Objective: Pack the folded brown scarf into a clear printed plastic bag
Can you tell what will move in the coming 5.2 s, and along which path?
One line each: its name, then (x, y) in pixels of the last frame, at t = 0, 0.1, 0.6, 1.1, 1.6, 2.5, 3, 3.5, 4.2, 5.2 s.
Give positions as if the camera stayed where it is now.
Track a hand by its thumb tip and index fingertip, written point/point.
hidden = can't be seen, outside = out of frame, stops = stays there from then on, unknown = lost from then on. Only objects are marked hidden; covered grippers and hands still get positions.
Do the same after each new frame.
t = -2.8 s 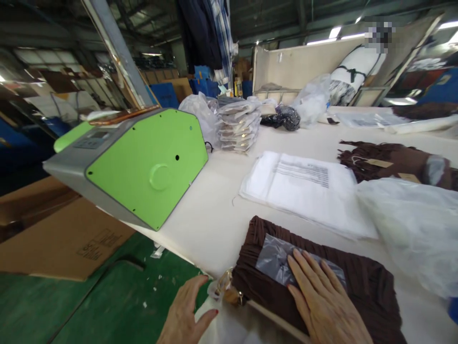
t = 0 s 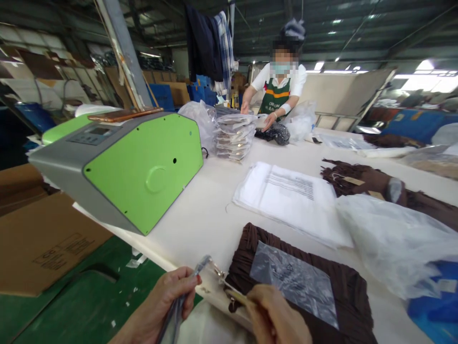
plastic-wrapped strap with brown tag: (179, 301) (183, 301) (185, 302) (286, 279) (277, 258) (279, 277) (272, 276) (296, 271) stops
left hand: (202, 273)/(198, 286) (203, 274)/(200, 286) (203, 277)/(203, 279) (280, 279)/(280, 267) (242, 266)/(242, 257) (253, 280)/(251, 291) (242, 281)/(252, 260) (271, 211)/(274, 207) (283, 220)/(288, 211) (290, 209)/(287, 210)

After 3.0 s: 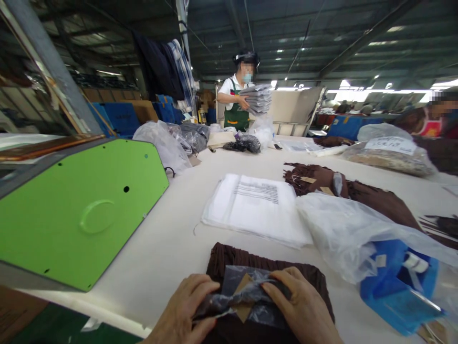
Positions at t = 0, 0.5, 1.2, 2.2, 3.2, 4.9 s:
plastic-wrapped strap with brown tag: (242, 299) (263, 286) stops
large clear printed plastic bag: (254, 205) (254, 205) (254, 205) (251, 200) (251, 200) (261, 217)
left hand: (208, 317)/(217, 288) (236, 226)/(239, 221) (251, 231)/(255, 222) (257, 218)/(255, 220) (263, 224)/(259, 224) (218, 224)/(213, 226)
right hand: (267, 284)/(267, 283) (266, 229)/(267, 225) (265, 223)/(269, 226) (271, 233)/(271, 223) (272, 218)/(280, 223) (319, 254)/(322, 257)

